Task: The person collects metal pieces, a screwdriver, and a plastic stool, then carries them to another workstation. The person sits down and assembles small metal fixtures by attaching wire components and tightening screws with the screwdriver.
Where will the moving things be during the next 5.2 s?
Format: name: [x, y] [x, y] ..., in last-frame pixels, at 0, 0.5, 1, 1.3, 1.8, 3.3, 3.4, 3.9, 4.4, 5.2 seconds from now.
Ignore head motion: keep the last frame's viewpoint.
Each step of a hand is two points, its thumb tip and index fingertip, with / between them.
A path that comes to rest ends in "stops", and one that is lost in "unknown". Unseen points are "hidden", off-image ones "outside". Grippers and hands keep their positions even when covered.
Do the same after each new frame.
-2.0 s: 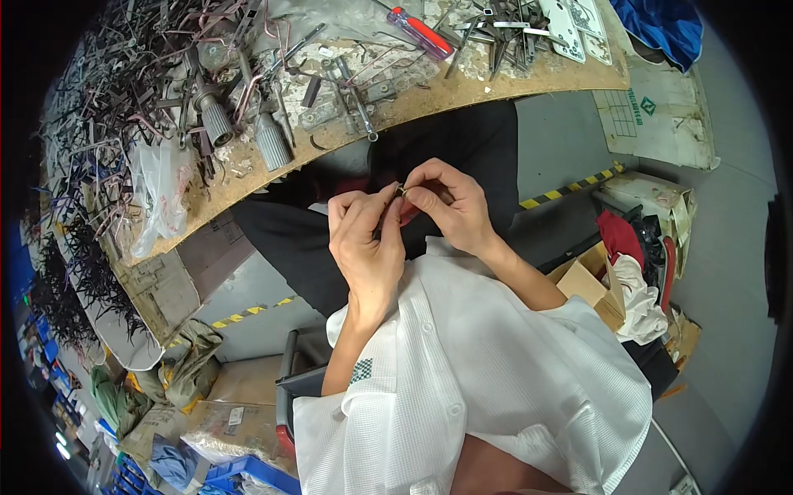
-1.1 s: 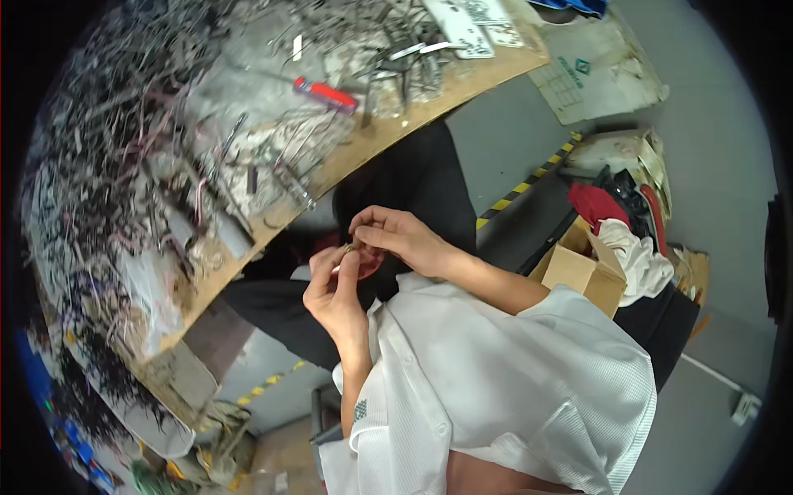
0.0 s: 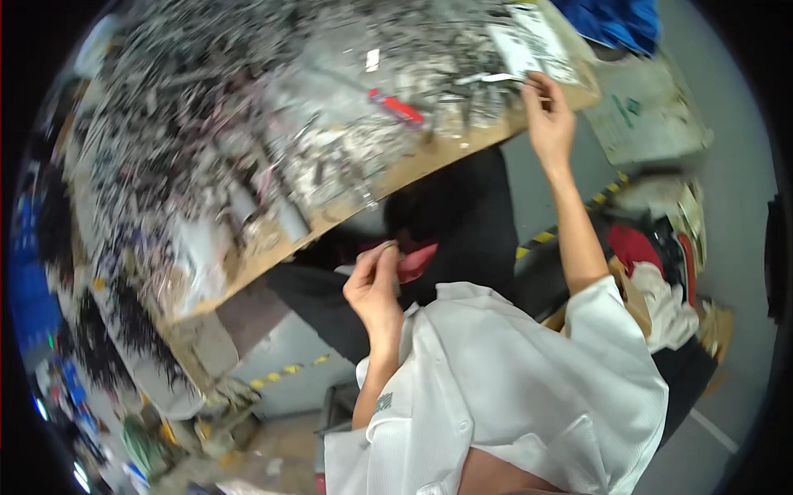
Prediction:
flat metal lever fixture: [394, 249] [377, 277] [417, 269] [445, 261] [472, 238] hidden hidden hidden hidden [395, 278]
small open cardboard box: [626, 295] [626, 295] [628, 350] [630, 344] [574, 295] stops
left hand: [386, 251]/[386, 244] [366, 265]/[367, 257] [418, 243]/[418, 239] [452, 237]/[450, 233] [474, 244]/[474, 238] [416, 274]/[414, 270] [405, 276]/[399, 270] [395, 263]/[389, 255] [375, 290]/[366, 284] [394, 279]/[389, 274]
right hand: [524, 86]/[525, 76] [403, 131]/[402, 121] [642, 292]/[646, 292] [604, 303]/[607, 309] [581, 326]/[582, 326] [551, 36]/[553, 33] [549, 30]/[548, 26] [536, 102]/[522, 92] [387, 275]/[377, 269] [397, 251]/[390, 240]

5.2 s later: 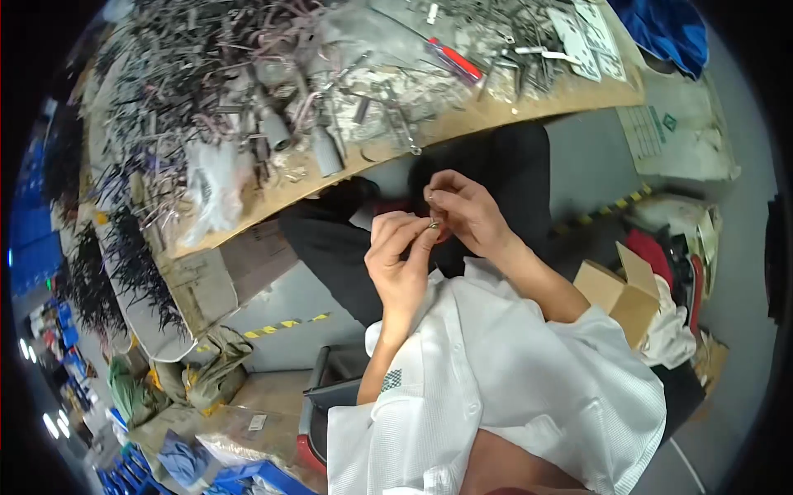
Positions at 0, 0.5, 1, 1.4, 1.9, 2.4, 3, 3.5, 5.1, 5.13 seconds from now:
left hand: [430, 228]/[427, 222] [434, 238]/[427, 227] [436, 240]/[434, 230] [432, 234]/[427, 219] [427, 224]/[425, 205] stops
right hand: [437, 199]/[431, 188] [433, 216]/[427, 204] [440, 225]/[435, 216] [442, 226]/[433, 222] [441, 216]/[433, 207] [442, 218]/[435, 210] [443, 208]/[434, 218] [445, 214]/[436, 219] [450, 216]/[441, 209] [450, 215]/[441, 209]

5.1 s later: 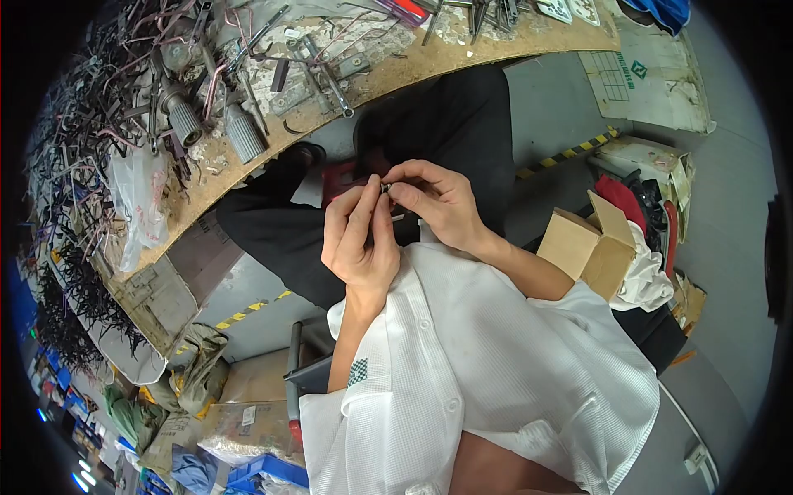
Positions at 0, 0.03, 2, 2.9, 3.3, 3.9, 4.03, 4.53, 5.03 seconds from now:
flat metal lever fixture: [384, 192] [384, 191] [387, 197] [395, 189] [377, 188] [377, 188] [383, 185] [425, 181] [445, 183]
right hand: [397, 188]/[387, 180] [397, 188]/[387, 181] [401, 179]/[392, 191] [401, 164]/[391, 182] [402, 177]/[388, 181] [473, 133]/[462, 128] [496, 125]/[486, 118] [621, 251]/[626, 250] [566, 253]/[563, 253]

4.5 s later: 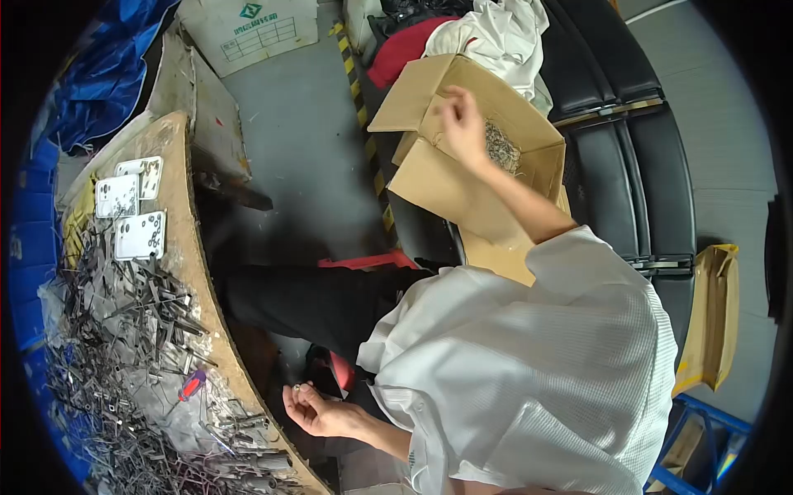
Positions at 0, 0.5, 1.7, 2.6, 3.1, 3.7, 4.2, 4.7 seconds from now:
flat metal lever fixture: [310, 391] [310, 383] hidden hidden hidden [381, 426] [343, 437] [363, 441]
coiled wire spring: hidden hidden hidden hidden [344, 452] [330, 445] [319, 438] [321, 441]
left hand: [301, 386]/[287, 387] [299, 381]/[287, 379] [307, 414]/[297, 414] [353, 470]/[349, 463] [366, 453]/[370, 447] [359, 433]/[349, 423] [348, 438]/[337, 435] [341, 439]/[332, 428]
right hand: [437, 110]/[438, 99] [448, 149]/[449, 147] [284, 124]/[273, 134] [330, 461]/[334, 466] [357, 447]/[359, 457] [312, 438]/[310, 444] [311, 434]/[309, 442] [316, 440]/[311, 445]

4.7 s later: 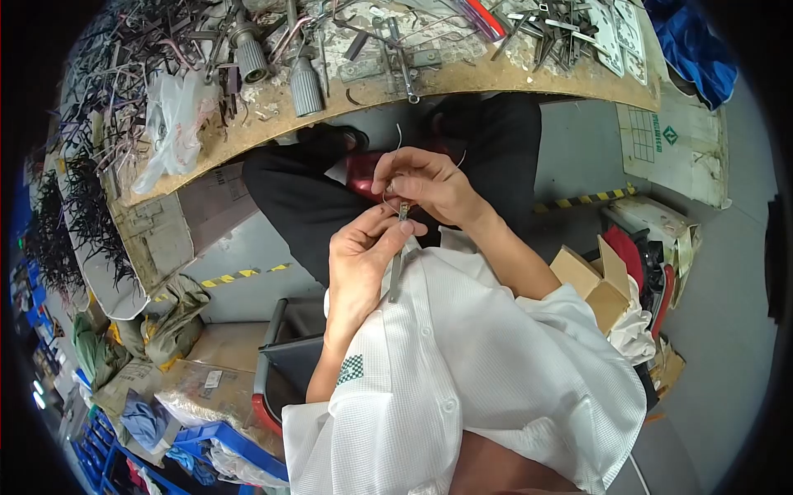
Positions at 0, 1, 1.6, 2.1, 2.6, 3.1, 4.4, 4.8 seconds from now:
flat metal lever fixture: [399, 254] [394, 217] [421, 242] [429, 246] [412, 211] [441, 249] [414, 116] [417, 117]
coiled wire spring: [396, 189] [400, 183] [418, 175] [429, 169] [422, 157] [445, 152] [456, 87] [452, 88]
left hand: [407, 224]/[405, 204] [400, 222]/[387, 182] [436, 222]/[411, 189] [440, 224]/[420, 189] [425, 214]/[403, 170] [453, 223]/[420, 182] [413, 106]/[429, 115] [418, 107]/[434, 116]
right hand: [397, 182]/[379, 169] [404, 174]/[395, 167] [422, 168]/[416, 161] [433, 161]/[430, 153] [429, 151]/[417, 139] [449, 144]/[443, 136] [439, 84]/[428, 61] [434, 90]/[433, 84]

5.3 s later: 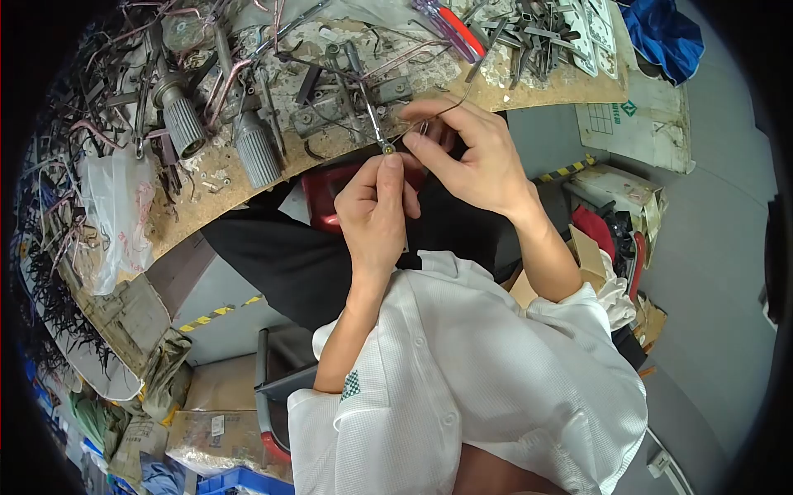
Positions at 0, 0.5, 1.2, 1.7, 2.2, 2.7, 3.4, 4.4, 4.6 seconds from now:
red-handled screwdriver: [444, 21] [444, 17] [633, 164] [566, 190] [481, 265] [463, 246] [486, 233] [503, 254] [509, 263]
flat metal lever fixture: [398, 186] [397, 190] [391, 165] [390, 157] [389, 156] [390, 156] [389, 159] [399, 195] [397, 200]
left hand: [392, 156]/[417, 165] [392, 156]/[417, 163] [391, 156]/[416, 163] [391, 160]/[414, 166] [391, 160]/[414, 168] [393, 160]/[413, 169] [393, 161]/[413, 167] [379, 162]/[393, 157] [367, 154]/[369, 142]
right hand: [416, 138]/[415, 121] [476, 51]/[490, 24] [765, 226]/[753, 184] [761, 317]/[744, 255] [669, 455]/[710, 413] unknown

